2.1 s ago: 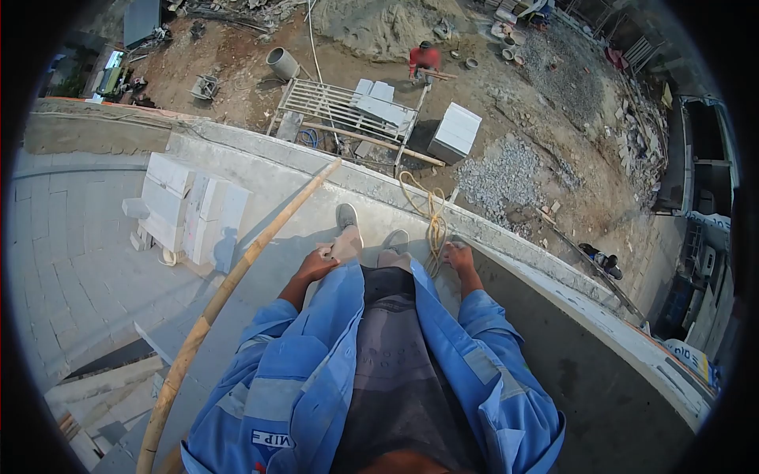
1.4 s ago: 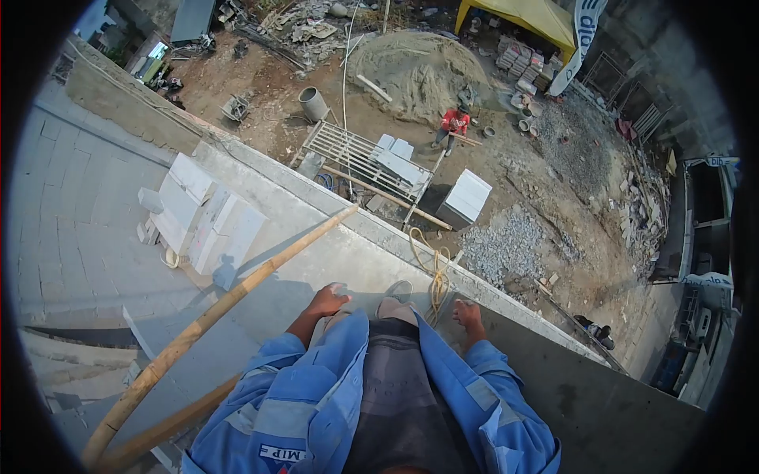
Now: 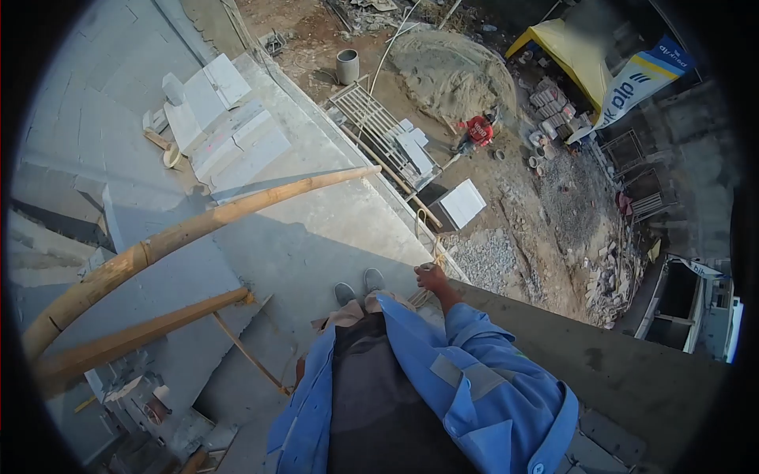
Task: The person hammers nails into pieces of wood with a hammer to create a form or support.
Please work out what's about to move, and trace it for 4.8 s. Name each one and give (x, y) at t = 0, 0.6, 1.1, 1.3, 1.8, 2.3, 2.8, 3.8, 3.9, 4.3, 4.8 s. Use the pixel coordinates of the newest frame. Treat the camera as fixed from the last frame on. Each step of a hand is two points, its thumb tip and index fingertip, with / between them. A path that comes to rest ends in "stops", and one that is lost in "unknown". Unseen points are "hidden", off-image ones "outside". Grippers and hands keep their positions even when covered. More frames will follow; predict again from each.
left hand: (321, 351)/(315, 345) (327, 339)/(323, 334) (318, 343)/(315, 339) (321, 341)/(316, 335) (328, 333)/(319, 334) (325, 324)/(315, 325) (327, 328)/(319, 330) (178, 285)/(190, 254) (162, 286)/(172, 250) (155, 257)/(166, 261) (163, 274)/(170, 264)
right hand: (413, 269)/(416, 271) (423, 277)/(424, 278) (425, 284)/(427, 286) (430, 282)/(430, 284) (426, 266)/(425, 269) (428, 265)/(429, 266) (378, 236)/(380, 229) (363, 196)/(364, 194) (412, 201)/(413, 205) (460, 97)/(482, 88) (418, 152)/(421, 148)

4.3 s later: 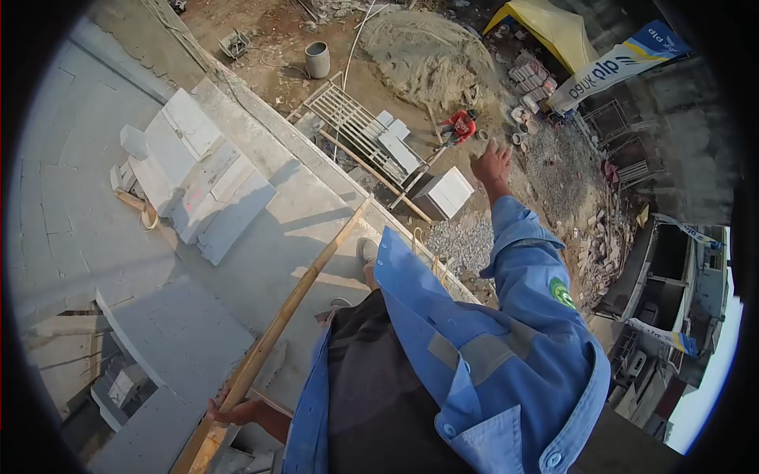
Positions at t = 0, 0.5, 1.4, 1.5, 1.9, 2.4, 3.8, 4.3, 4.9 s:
long pale wooden plank: (130, 200) (130, 200) (130, 200) (130, 200) (130, 200) (130, 200) (129, 201) (104, 224) (144, 298)
short brown wood piece with nails: (90, 226) (90, 226) (90, 226) (90, 226) (90, 226) (90, 226) (100, 193) (47, 208) (111, 251)
left hand: (207, 415)/(208, 398) (220, 423)/(215, 403) (231, 435)/(227, 416) (230, 435)/(227, 417) (246, 435)/(251, 424) (209, 375)/(232, 376) (134, 203)/(137, 207) (111, 231)/(118, 232) (148, 279)/(164, 276)
right hand: (468, 155)/(492, 140) (422, 220)/(424, 210) (259, 119)/(264, 119) (225, 121)/(231, 120) (215, 149)/(223, 146) (182, 188)/(190, 184) (136, 197)/(136, 197) (115, 184)/(118, 184) (142, 224)/(145, 220)

